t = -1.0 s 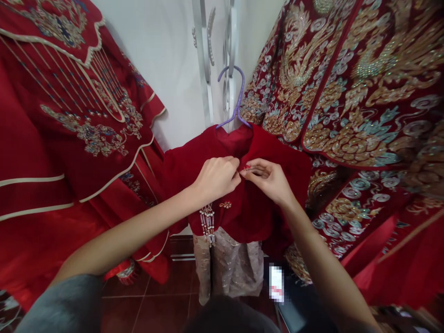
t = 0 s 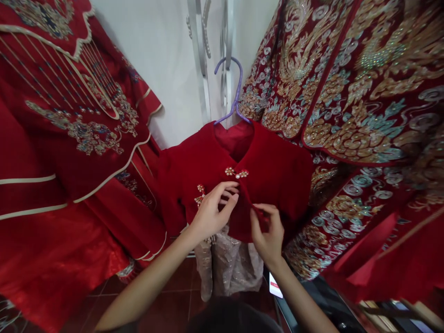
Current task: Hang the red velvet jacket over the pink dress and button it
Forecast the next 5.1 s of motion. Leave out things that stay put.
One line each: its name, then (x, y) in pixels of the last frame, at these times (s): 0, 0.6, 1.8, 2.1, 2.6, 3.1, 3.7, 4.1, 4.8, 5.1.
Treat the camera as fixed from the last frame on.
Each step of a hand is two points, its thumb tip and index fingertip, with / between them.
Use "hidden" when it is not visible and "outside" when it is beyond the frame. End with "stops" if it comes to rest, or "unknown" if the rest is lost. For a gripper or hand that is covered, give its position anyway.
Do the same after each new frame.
red velvet jacket: (236, 179) (237, 179) (239, 185) (243, 189) (246, 186) (249, 186) stops
left hand: (237, 197)/(239, 186) (238, 196)/(238, 183) (209, 210)/(209, 211) (201, 208)/(202, 210) (205, 206)/(200, 197) (207, 200)/(203, 197) (212, 200)/(207, 194) (213, 201)/(207, 195) (210, 196)/(207, 191) (210, 194)/(209, 190)
right hand: (256, 213)/(257, 206) (234, 246)/(233, 230) (216, 221)/(211, 217) (208, 214)/(204, 209) (212, 203)/(207, 198) (218, 199)/(214, 195) (219, 198)/(214, 195) (219, 195)/(214, 193) (217, 192)/(212, 189) (217, 191)/(213, 188)

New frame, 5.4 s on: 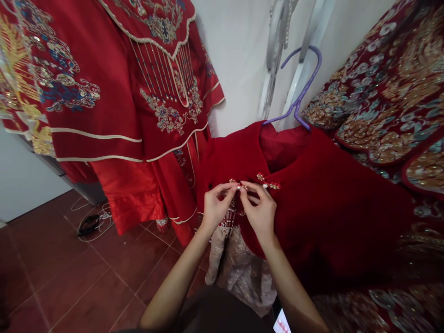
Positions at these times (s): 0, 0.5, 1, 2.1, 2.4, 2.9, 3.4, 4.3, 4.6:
left hand: (237, 189)/(238, 185) (235, 190)/(231, 188) (239, 214)/(245, 216) (233, 221)/(222, 203) (227, 217)/(220, 201) (226, 218)/(222, 201) (232, 216)/(225, 201) (233, 214)/(231, 210) (232, 214)/(231, 210)
right hand: (244, 191)/(242, 184) (241, 193)/(244, 189) (246, 224)/(249, 215) (243, 228)/(248, 217) (243, 227)/(245, 222) (238, 227)/(240, 223) (241, 218)/(240, 211) (238, 212)/(236, 206) (237, 212)/(236, 206)

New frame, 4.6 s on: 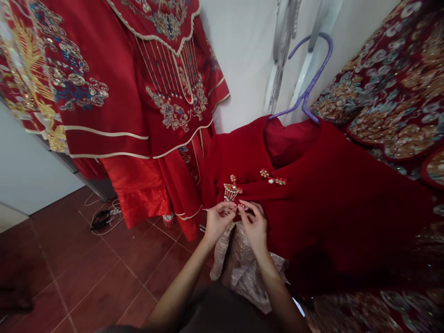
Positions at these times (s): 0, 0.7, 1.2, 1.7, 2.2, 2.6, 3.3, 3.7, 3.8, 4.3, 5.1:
left hand: (237, 210)/(236, 206) (210, 197)/(211, 195) (233, 215)/(236, 206) (235, 214)/(237, 211) (236, 213)/(236, 212) (236, 216)/(237, 215) (233, 185)/(234, 184) (237, 187)/(235, 185) (238, 188)/(235, 185) (239, 188)/(233, 185) (276, 182)/(274, 181)
right hand: (242, 209)/(240, 203) (243, 217)/(252, 221) (244, 217)/(247, 209) (246, 216)/(245, 212) (244, 216)/(245, 213) (241, 218)/(243, 215) (251, 231)/(250, 230) (249, 232)/(248, 230) (250, 231)/(248, 229) (249, 230)/(246, 226) (250, 228)/(248, 225)

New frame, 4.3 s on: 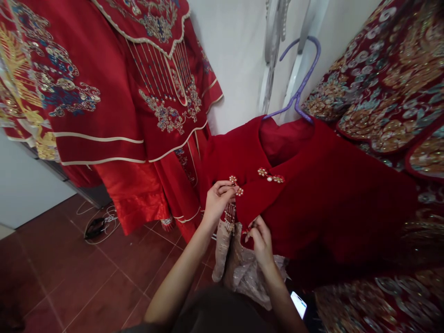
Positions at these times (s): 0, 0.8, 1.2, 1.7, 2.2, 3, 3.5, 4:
red velvet jacket: (290, 191) (292, 190) (290, 190) (292, 193) (295, 170) (220, 187) (194, 176) (201, 185)
pink floral dress: (244, 266) (244, 266) (244, 266) (244, 266) (244, 266) (268, 243) (261, 240) (264, 238)
left hand: (238, 187)/(231, 185) (273, 180)/(272, 179) (269, 176)/(267, 174) (252, 169)/(243, 140) (226, 165)/(219, 141) (201, 135)/(203, 139) (181, 135)/(182, 130) (209, 133)/(216, 141)
right hand: (249, 229)/(247, 225) (250, 227)/(249, 224) (246, 220)/(249, 225) (241, 198)/(272, 169) (277, 200)/(327, 174) (351, 183)/(354, 176) (361, 168)/(357, 167) (364, 167)/(363, 160)

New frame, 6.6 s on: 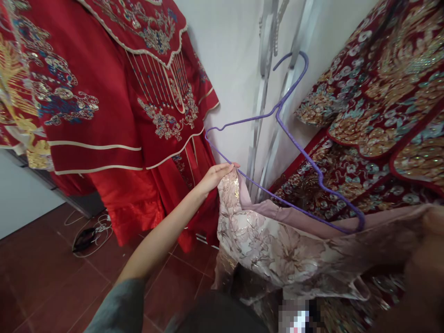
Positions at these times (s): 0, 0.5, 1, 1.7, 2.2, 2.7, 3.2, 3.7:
red velvet jacket: (209, 213) (212, 220) (197, 214) (200, 202) (200, 202) (199, 190) (203, 186) (200, 176)
pink floral dress: (277, 259) (263, 247) (263, 253) (267, 238) (268, 238) (264, 233) (265, 234) (266, 230)
left hand: (236, 166)/(239, 167) (244, 172)/(249, 174) (224, 177)/(213, 185) (204, 151)/(207, 158) (201, 151)/(205, 157) (207, 140)/(208, 146) (229, 143)/(225, 148) (207, 141)/(213, 135)

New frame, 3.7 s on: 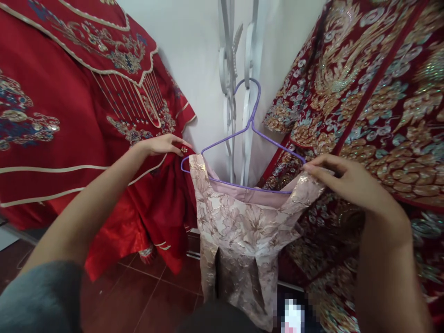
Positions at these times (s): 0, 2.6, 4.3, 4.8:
red velvet jacket: (180, 190) (255, 177) (266, 184) (258, 177)
pink floral dress: (243, 236) (227, 246) stops
left hand: (185, 154)/(190, 148) (188, 155)/(191, 151) (199, 163)/(194, 163) (194, 160)/(191, 162)
right hand: (305, 169)/(306, 171) (321, 195)/(328, 183) (269, 240)/(266, 212) (272, 192)/(291, 172)

